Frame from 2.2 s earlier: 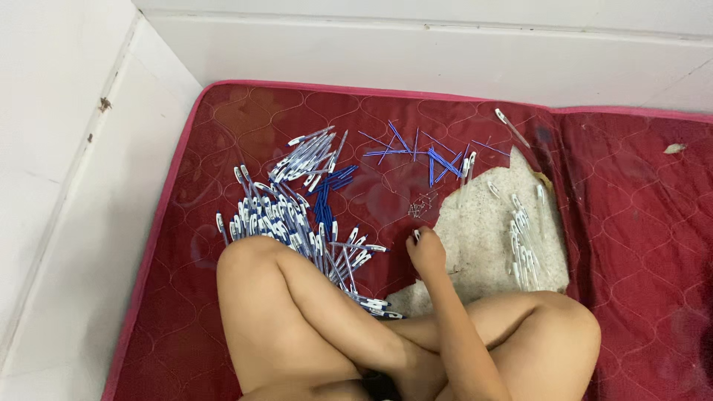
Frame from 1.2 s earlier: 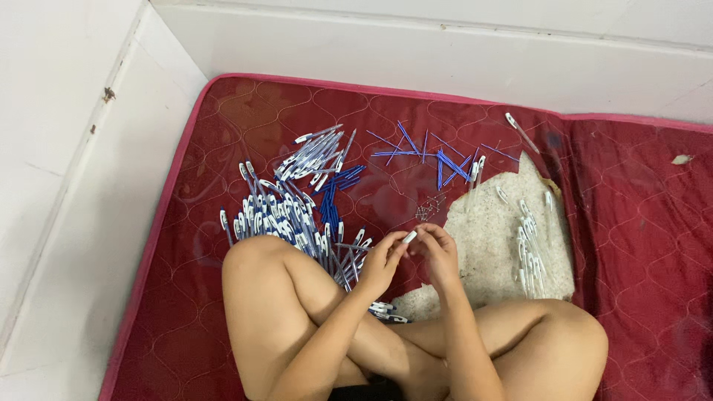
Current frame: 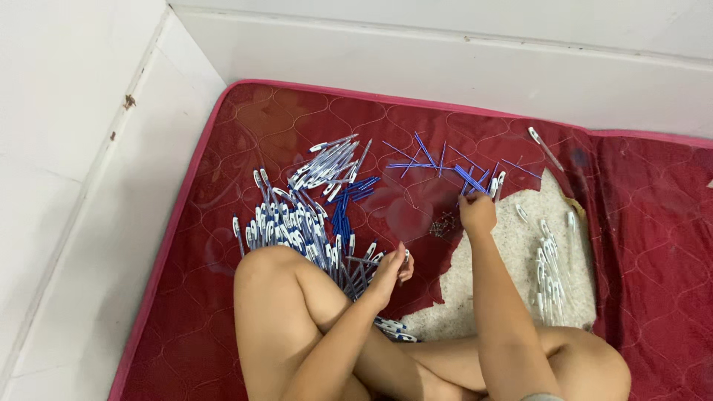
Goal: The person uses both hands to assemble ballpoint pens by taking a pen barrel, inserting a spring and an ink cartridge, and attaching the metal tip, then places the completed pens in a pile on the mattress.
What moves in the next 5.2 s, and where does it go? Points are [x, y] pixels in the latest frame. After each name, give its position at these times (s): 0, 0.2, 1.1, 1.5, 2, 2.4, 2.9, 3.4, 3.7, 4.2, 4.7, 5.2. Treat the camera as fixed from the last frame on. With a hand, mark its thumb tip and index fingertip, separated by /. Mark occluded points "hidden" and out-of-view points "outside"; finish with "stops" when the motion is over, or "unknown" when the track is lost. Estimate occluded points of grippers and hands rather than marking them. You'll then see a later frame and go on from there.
thin blue ink cartridge: [467, 186] [465, 186] [452, 249] [447, 250] [421, 242] [415, 245] [400, 247] [407, 247] [412, 254] [424, 250] stops
dark blue pen plunger: hidden hidden hidden hidden hidden hidden [348, 205] [370, 206] [421, 211] [442, 233] stops
left hand: [401, 242]/[414, 267] [403, 243]/[414, 269] [419, 256]/[425, 253] [422, 260]/[426, 255] [411, 252]/[420, 251] [412, 249]/[419, 250] [391, 239]/[399, 250] [406, 247]/[413, 253] [413, 255]/[417, 259] [417, 257]/[421, 268] stops
right hand: [460, 197]/[465, 199] [455, 201]/[462, 202] [482, 240]/[476, 240] [472, 240]/[467, 239] [429, 232]/[426, 233] [418, 236]/[418, 236] [346, 225]/[351, 212] [360, 212]/[368, 201] [431, 206]/[440, 197] [456, 228]/[461, 222] stops

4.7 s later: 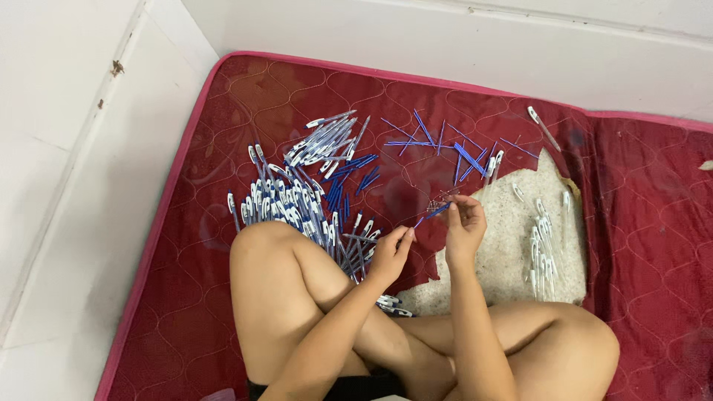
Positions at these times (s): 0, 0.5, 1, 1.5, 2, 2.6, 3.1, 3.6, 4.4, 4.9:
clear pen barrel with white clip: [400, 243] [399, 243] [400, 242] [406, 242] [407, 241] [399, 259] [397, 274] stops
clear pen barrel with white clip: hidden hidden hidden hidden hidden hidden [547, 242] [402, 243] [399, 240] [404, 234]
dark blue pen plunger: [438, 209] [436, 209] [435, 213] [422, 231] hidden hidden hidden hidden hidden hidden
left hand: [411, 229]/[417, 239] [413, 230]/[417, 240] [413, 229]/[417, 239] [418, 244]/[414, 231] [419, 242]/[415, 226] [419, 255]/[407, 250] [414, 243]/[405, 245] [398, 221]/[410, 242] [403, 225]/[409, 247] [411, 228]/[413, 236]
right hand: [452, 203]/[455, 197] [449, 203]/[454, 197] [452, 205]/[455, 198] [425, 224]/[426, 217] [418, 234]/[420, 234] [482, 240]/[492, 233] [541, 238]/[547, 235] [404, 230]/[406, 226] [478, 217]/[480, 215] [447, 220]/[443, 218]

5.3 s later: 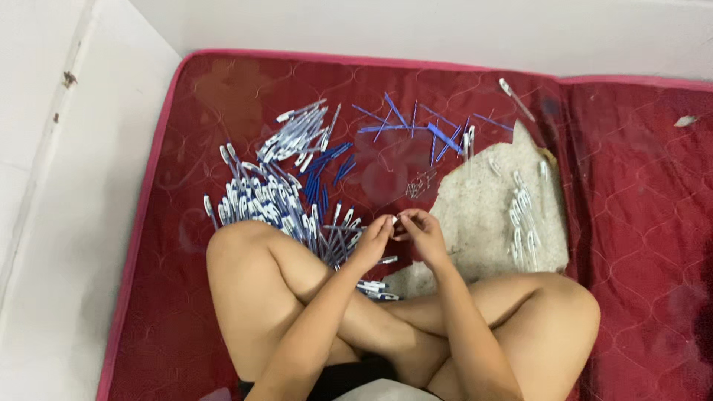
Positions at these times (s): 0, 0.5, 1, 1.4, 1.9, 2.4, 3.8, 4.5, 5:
clear pen barrel with white clip: [391, 223] [389, 227] [379, 229] [376, 224] [384, 232] [385, 236] [346, 219] [361, 219] [366, 221]
thin blue ink cartridge: [432, 150] [432, 150] [432, 150] [430, 149] [447, 166] [428, 218] [346, 201] [371, 200] [378, 205]
dark blue pen plunger: hidden hidden hidden hidden [344, 171] [344, 171] [343, 173] [385, 192] [387, 198]
left hand: [391, 219]/[398, 222] [389, 221]/[397, 224] [384, 211]/[391, 223] [385, 211]/[393, 222] [392, 214]/[399, 219] [402, 229]/[410, 226] [343, 205]/[354, 214] [366, 205]/[374, 213] [374, 210]/[380, 217]
right hand: [398, 218]/[396, 217] [393, 219]/[391, 216] [388, 218]/[384, 210] [427, 158]/[442, 158] [462, 172]/[462, 172] [452, 211]/[450, 214] [349, 181]/[347, 170] [389, 191]/[385, 187] [393, 198]/[388, 192]

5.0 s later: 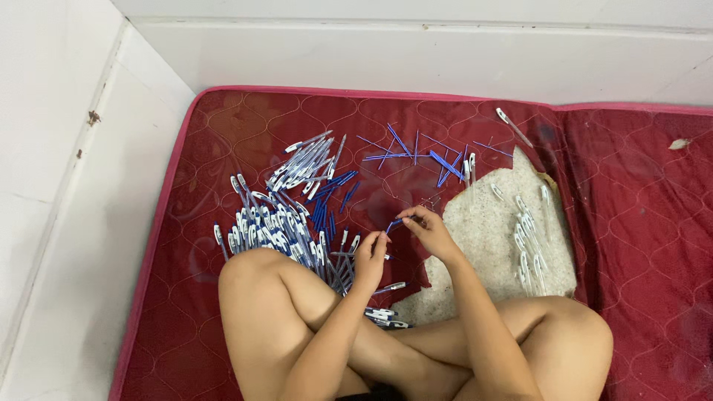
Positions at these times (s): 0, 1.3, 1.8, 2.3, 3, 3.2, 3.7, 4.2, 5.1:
clear pen barrel with white clip: [375, 244] [386, 247] [392, 249] [395, 249] [392, 258] [395, 275] [389, 279] stops
clear pen barrel with white clip: hidden hidden hidden hidden hidden hidden [529, 252] [440, 225] [367, 236]
dark blue pen plunger: [397, 222] [412, 219] [406, 228] hidden hidden hidden hidden hidden hidden
left hand: [383, 233]/[390, 240] [397, 238]/[402, 246] [403, 247]/[401, 242] [407, 249]/[405, 242] [404, 263]/[396, 256] [407, 260]/[389, 258] [403, 252]/[392, 258] [403, 244]/[396, 250] [373, 232]/[380, 243]
right hand: [402, 221]/[396, 216] [413, 216]/[406, 215] [399, 231]/[397, 218] [407, 234]/[408, 228] [402, 243]/[408, 251] [437, 237]/[447, 239] [515, 256]/[524, 250] [450, 244]/[457, 232] [425, 205]/[428, 202]

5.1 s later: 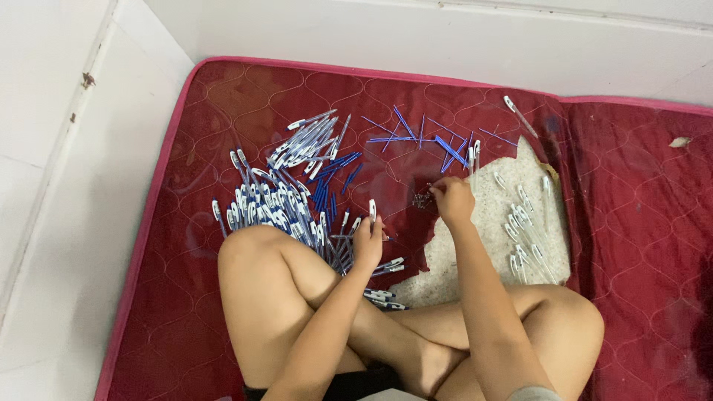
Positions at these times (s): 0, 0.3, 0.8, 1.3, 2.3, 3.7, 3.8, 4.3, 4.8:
clear pen barrel with white clip: [372, 218] [378, 221] [403, 229] [404, 229] [386, 222] stops
thin blue ink cartridge: [390, 139] [390, 139] [390, 139] [390, 139] [391, 139] [407, 193] [405, 194] [398, 193] [399, 193]
left hand: [379, 215]/[384, 227] [386, 218]/[389, 229] [405, 226]/[405, 226] [407, 231]/[403, 228] [387, 219]/[389, 217] [391, 219]/[394, 208] [392, 220]/[394, 209] [386, 217]/[391, 210] [386, 216]/[392, 209]
right hand: [431, 190]/[434, 187] [437, 190]/[436, 184] [423, 210]/[417, 209] [420, 217]/[414, 220] [386, 154]/[380, 145] [418, 174]/[422, 162] [415, 174]/[419, 163] stops

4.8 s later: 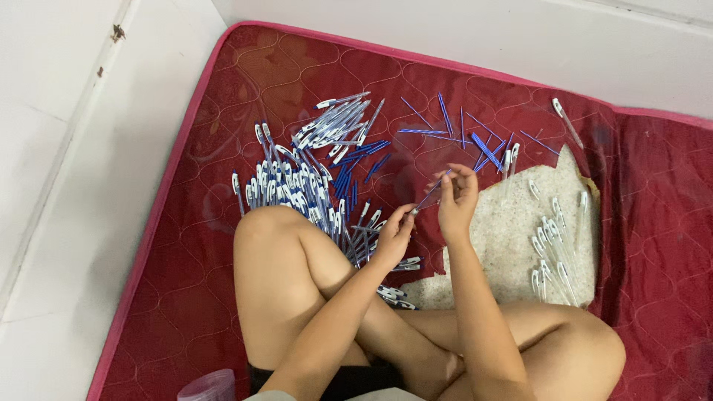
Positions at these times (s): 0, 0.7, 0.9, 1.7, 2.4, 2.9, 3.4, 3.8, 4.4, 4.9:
clear pen barrel with white clip: [407, 218] [365, 218] [370, 214] [408, 224] [412, 231] [413, 232] [419, 240] stops
thin blue ink cartridge: [429, 194] [363, 202] [372, 199] hidden hidden hidden hidden hidden hidden hidden
dark blue pen plunger: [375, 166] [369, 167] [377, 177] [425, 213] [437, 222] [441, 224] [443, 232] [444, 229] hidden hidden
left hand: [410, 214]/[416, 207] [363, 204]/[369, 202] [370, 203]/[378, 202] [420, 217]/[422, 212] [425, 225]/[427, 220] [428, 228]/[428, 224] [431, 239]/[433, 232] [434, 241]/[426, 226] [428, 241]/[427, 231] [428, 245]/[430, 234]
right hand: [446, 175]/[450, 166] [370, 183]/[358, 178] [375, 181]/[374, 180] [431, 209]/[423, 206] [441, 223]/[442, 218] [439, 224]/[439, 219] [439, 233]/[439, 226] [432, 230]/[438, 221] [435, 228]/[434, 224] [432, 227]/[433, 242]

